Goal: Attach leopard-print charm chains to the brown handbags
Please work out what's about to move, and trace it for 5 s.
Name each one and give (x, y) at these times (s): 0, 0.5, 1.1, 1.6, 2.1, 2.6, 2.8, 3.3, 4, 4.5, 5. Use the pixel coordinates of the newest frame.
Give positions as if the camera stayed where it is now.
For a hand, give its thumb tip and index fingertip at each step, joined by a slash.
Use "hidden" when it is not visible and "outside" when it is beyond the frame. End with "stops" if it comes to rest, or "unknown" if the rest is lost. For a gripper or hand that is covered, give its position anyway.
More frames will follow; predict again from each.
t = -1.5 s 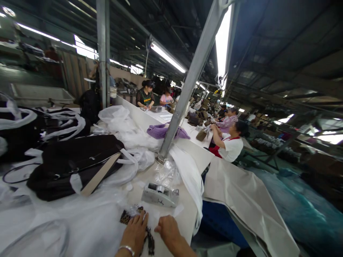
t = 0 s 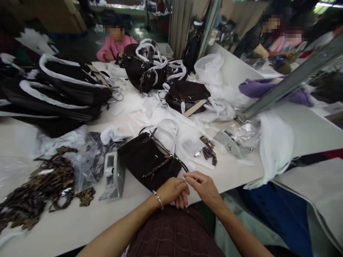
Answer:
brown handbag with white-wrapped handle: (148, 161) (150, 160) (150, 158) (148, 156) (146, 157) stops
leopard-print charm chain: (159, 167) (175, 159) (175, 157) (170, 159) (169, 160) (168, 160) (168, 161) (167, 162) (166, 162) stops
left hand: (190, 181)/(188, 192) (179, 164)/(172, 159) (174, 159)/(172, 159) (170, 162)/(169, 160) (167, 164)/(170, 161) (167, 164)/(170, 161) (167, 160)/(170, 158) (169, 161)/(166, 163) (170, 161)/(172, 159) (167, 159)/(169, 161) (165, 160)/(166, 160)
right hand: (188, 178)/(185, 177) (191, 166)/(187, 166) (182, 159)/(180, 160) (176, 161)/(175, 159) (174, 164)/(174, 160) (173, 164)/(173, 160) (171, 162)/(173, 160) (172, 162)/(173, 159) (172, 161)/(171, 162) (171, 159)/(169, 157) (171, 161)/(169, 162)

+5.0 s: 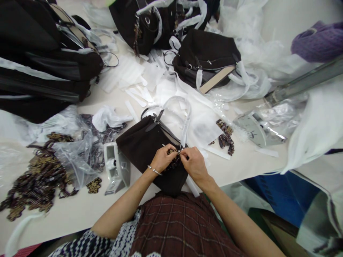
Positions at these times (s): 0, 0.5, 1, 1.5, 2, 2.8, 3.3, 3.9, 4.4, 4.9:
leopard-print charm chain: (175, 156) (176, 156) (175, 155) (175, 155) (177, 155) (181, 152) (179, 156) (180, 155) (182, 152) (184, 151)
left hand: (175, 153)/(176, 153) (170, 155)/(172, 155) (170, 154)/(171, 156) (173, 156)/(174, 157) (179, 152)/(179, 153) (180, 151)/(180, 153) (179, 151)/(178, 154) (179, 150)/(184, 149) (180, 148)/(182, 150) (180, 148)/(184, 145)
right hand: (183, 154)/(180, 156) (183, 155)/(181, 156) (183, 156)/(180, 158) (182, 155)/(178, 152) (183, 155)/(179, 155) (185, 153)/(185, 147) (198, 144)/(198, 142) (188, 156)/(188, 153) (186, 150)/(188, 148) (188, 149)/(187, 150)

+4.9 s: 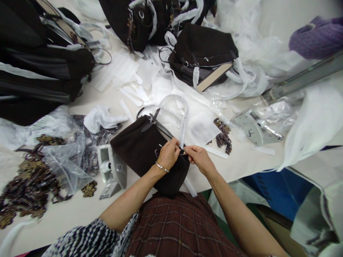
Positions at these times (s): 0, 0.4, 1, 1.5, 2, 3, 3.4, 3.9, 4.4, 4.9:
leopard-print charm chain: (181, 152) (159, 152) (160, 151) (162, 152) stops
left hand: (177, 149)/(180, 146) (183, 150)/(186, 147) (184, 150)/(188, 147) (186, 150)/(188, 148) (185, 150)/(188, 149) (183, 151)/(186, 148) (183, 151)/(186, 150) (192, 152)/(191, 154) (196, 153)/(191, 153) (193, 150)/(189, 152)
right hand: (185, 150)/(184, 151) (186, 152)/(185, 150) (187, 152)/(188, 151) (188, 152)/(190, 153) (189, 153)/(187, 151) (191, 153)/(188, 155) (191, 152)/(188, 154) (197, 154)/(195, 155) (195, 148)/(193, 139) (194, 150)/(192, 149)

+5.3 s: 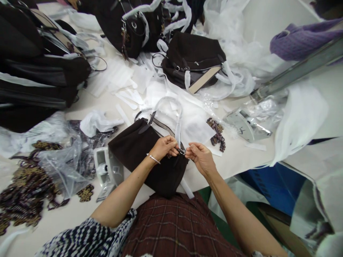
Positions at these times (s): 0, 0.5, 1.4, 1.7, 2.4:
leopard-print charm chain: (171, 152) (175, 154) (178, 153) stops
left hand: (180, 142)/(176, 144) (173, 151)/(172, 155) (179, 152)/(180, 156) stops
right hand: (192, 146)/(191, 144) (188, 153)/(186, 152) (184, 152)/(181, 151) stops

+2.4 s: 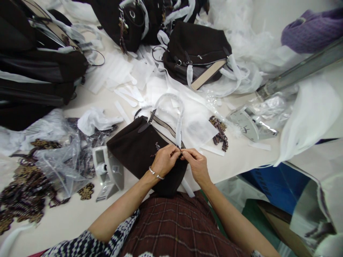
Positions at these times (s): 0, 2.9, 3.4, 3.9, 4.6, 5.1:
brown handbag with white-wrapped handle: (144, 151) outside stops
brown handbag with beige strap: (197, 51) hidden (195, 55) outside (153, 143) (149, 148)
left hand: (179, 152)/(179, 157) (141, 143)/(142, 132) unknown

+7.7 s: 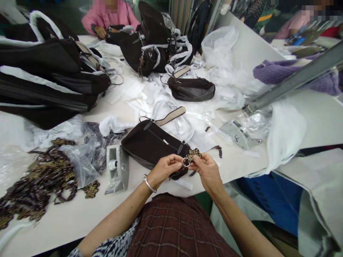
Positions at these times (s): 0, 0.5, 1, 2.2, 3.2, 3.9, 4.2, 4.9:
leopard-print charm chain: (190, 158) (184, 163) (182, 168) (178, 166) (185, 171) (187, 168) (187, 167) (186, 166)
left hand: (184, 164)/(184, 162) (179, 158)/(179, 159) (182, 162)/(179, 163) (180, 156)/(178, 162) (184, 156)/(184, 159) (183, 161)/(186, 160) (181, 156)/(181, 159) (183, 159)/(180, 163)
right hand: (194, 157)/(197, 157) (186, 162)/(187, 153) (182, 162)/(181, 163) (183, 159)/(183, 164) (186, 162)/(187, 163) (189, 163)/(188, 165) (189, 161)/(189, 163) (185, 157)/(183, 159)

